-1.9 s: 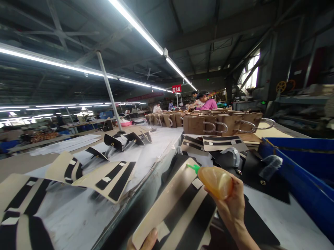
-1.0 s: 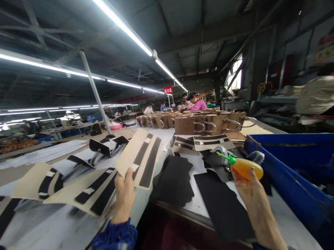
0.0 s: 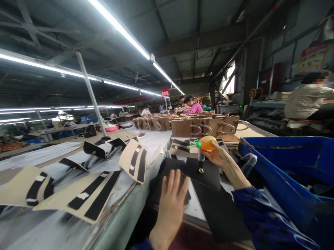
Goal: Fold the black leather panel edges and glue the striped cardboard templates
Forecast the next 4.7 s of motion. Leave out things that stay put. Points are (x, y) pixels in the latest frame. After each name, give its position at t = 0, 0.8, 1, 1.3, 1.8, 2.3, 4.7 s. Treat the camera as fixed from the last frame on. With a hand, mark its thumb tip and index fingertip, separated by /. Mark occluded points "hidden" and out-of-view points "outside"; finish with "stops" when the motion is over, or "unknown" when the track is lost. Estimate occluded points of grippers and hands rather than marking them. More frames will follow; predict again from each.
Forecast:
orange glue bottle with green nozzle: (208, 144) (197, 179) (192, 191) (187, 200) (201, 183) (192, 207) (225, 177)
striped beige and black bag panel: (202, 173) (187, 206) (186, 205) (187, 203) (175, 205) (178, 195) (165, 207)
left hand: (178, 197)/(186, 177) (166, 200)/(168, 196) (167, 202)/(169, 195) (166, 204)/(169, 197) (160, 205)/(157, 202) (157, 203)/(156, 197) (144, 215)/(143, 216)
right hand: (208, 139)/(205, 141) (199, 182)/(196, 167) (188, 202)/(195, 178) (184, 213)/(192, 184) (190, 192)/(208, 180) (187, 210)/(200, 189) (231, 170)/(221, 169)

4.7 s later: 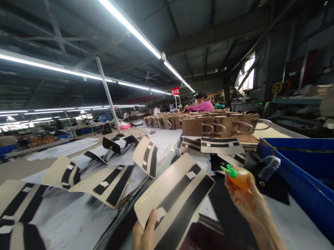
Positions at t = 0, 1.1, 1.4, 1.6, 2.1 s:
orange glue bottle with green nozzle: (241, 178) (224, 181) (220, 182) stops
striped beige and black bag panel: (176, 201) (164, 191) (171, 184) (174, 179) (182, 165)
left hand: (157, 207)/(156, 207) (152, 194)/(149, 190) (155, 186)/(155, 183) (166, 184)/(166, 180) (184, 187)/(180, 169)

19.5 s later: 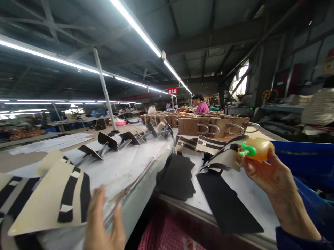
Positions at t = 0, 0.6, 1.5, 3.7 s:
orange glue bottle with green nozzle: (257, 149) (213, 160) (201, 185) (193, 202)
striped beige and black bag panel: (224, 158) (173, 185) (175, 210) (180, 193)
left hand: (130, 199)/(116, 181) (174, 156)/(170, 155) (166, 202)/(166, 201) (166, 209)/(161, 197)
right hand: (262, 143)/(245, 143) (220, 158)/(208, 154) (201, 183)/(197, 180) (189, 209)/(198, 185)

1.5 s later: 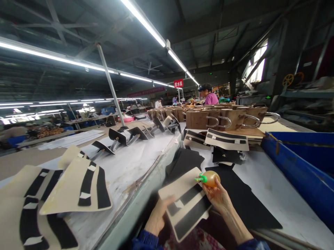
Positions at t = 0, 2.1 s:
orange glue bottle with green nozzle: (211, 179) (204, 198)
striped beige and black bag panel: (185, 203) (189, 187)
left hand: (176, 195)/(176, 194) (176, 202)/(171, 190)
right hand: (211, 177)/(207, 174) (201, 205)/(209, 180)

